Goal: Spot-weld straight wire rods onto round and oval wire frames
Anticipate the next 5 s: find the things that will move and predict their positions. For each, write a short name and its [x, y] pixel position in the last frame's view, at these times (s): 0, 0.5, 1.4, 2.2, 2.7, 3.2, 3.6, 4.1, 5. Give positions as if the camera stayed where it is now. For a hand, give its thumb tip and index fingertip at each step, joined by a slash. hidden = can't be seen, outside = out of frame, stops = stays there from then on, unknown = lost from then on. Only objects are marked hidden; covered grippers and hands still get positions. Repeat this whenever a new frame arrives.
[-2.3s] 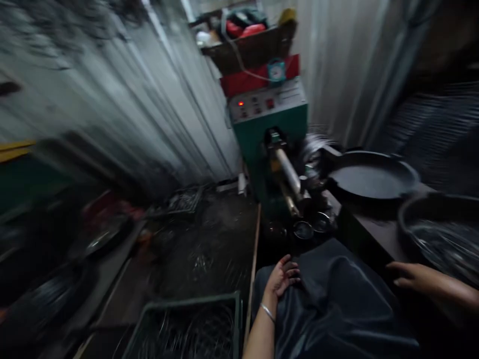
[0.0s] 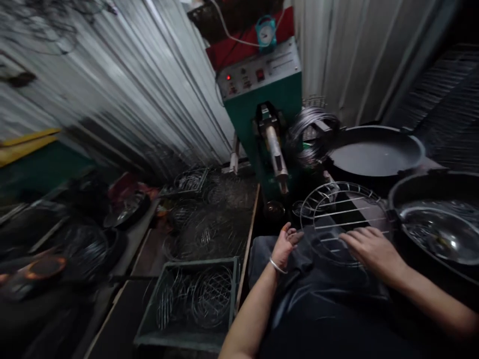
round wire rack: [346, 219] [310, 223] [313, 247] [303, 239] [299, 240] [300, 245] [288, 232] [289, 232] [286, 220]
left hand: [298, 235]/[289, 225] [294, 240]/[273, 221] [289, 250]/[284, 225] [305, 254]/[291, 239] [302, 247]/[286, 233] [306, 250]/[298, 240] [287, 234]/[291, 241] [281, 236]/[291, 240] [296, 237]/[288, 222]
right hand: [351, 241]/[341, 238] [321, 252]/[307, 249] [331, 232]/[327, 236] [305, 223]/[304, 226] [302, 226]/[300, 229] [304, 236]/[298, 237] [305, 223]/[298, 225] [301, 232]/[299, 232] [300, 221]/[296, 219]

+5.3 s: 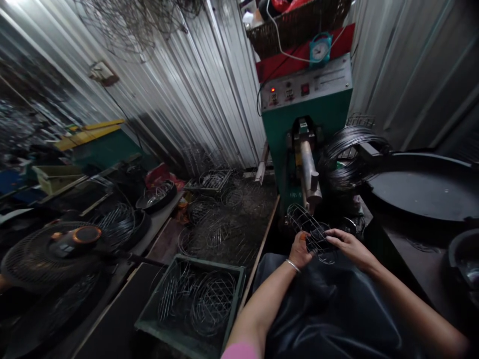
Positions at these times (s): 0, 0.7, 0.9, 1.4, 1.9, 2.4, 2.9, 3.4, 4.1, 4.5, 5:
left hand: [316, 252]/[311, 236] [313, 249]/[310, 234] [314, 251]/[310, 234] [314, 250]/[309, 231] [316, 246]/[305, 225] [319, 243]/[305, 225] [318, 240]/[305, 226] [312, 232]/[303, 225] [304, 228]/[304, 231] stops
right hand: [325, 237]/[321, 236] [326, 231]/[323, 231] [326, 234]/[327, 238] [326, 236]/[325, 237] [320, 226]/[319, 229] [326, 236]/[324, 240] [338, 250]/[332, 250] [332, 236]/[329, 239] [335, 236]/[331, 239] [338, 236]/[336, 239] [337, 239]/[336, 242]

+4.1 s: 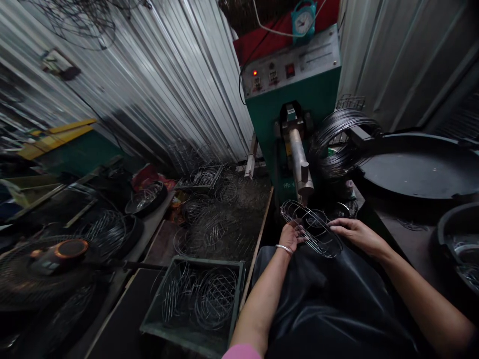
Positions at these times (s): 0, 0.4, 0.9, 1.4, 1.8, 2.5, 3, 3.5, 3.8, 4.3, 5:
left hand: [299, 219]/[298, 222] [302, 219]/[296, 217] [301, 220]/[298, 219] [296, 218]/[300, 223] [295, 216]/[298, 218] [291, 214]/[299, 219] [302, 214]/[292, 205] [299, 213]/[292, 207] [297, 214]/[292, 208] [300, 210]/[294, 207] [303, 233]/[286, 216]
right hand: [329, 227]/[326, 229] [332, 226]/[330, 228] [331, 228]/[330, 231] [320, 216]/[318, 219] [316, 214]/[315, 217] [315, 213]/[314, 216] [315, 214]/[314, 218] [313, 217]/[311, 220] [311, 221]/[308, 223] [315, 216]/[311, 218] [331, 229]/[326, 227]

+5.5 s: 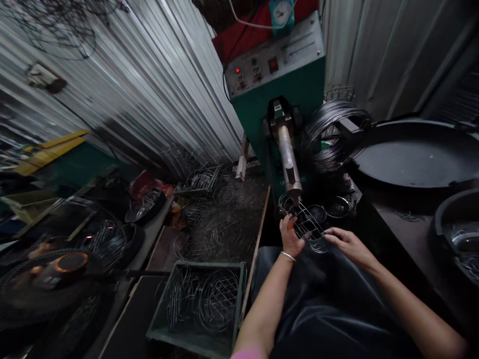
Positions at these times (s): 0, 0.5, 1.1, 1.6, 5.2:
round wire rack: [304, 222] [299, 222] [300, 221] [304, 227] [198, 304]
left hand: [308, 234]/[295, 218] [305, 227]/[291, 214] [306, 224]/[292, 212] [307, 226]/[292, 217] [198, 307]/[198, 315]
right hand: [323, 234]/[321, 236] [310, 220]/[311, 224] [308, 219]/[309, 222] [312, 227]/[312, 228] unknown

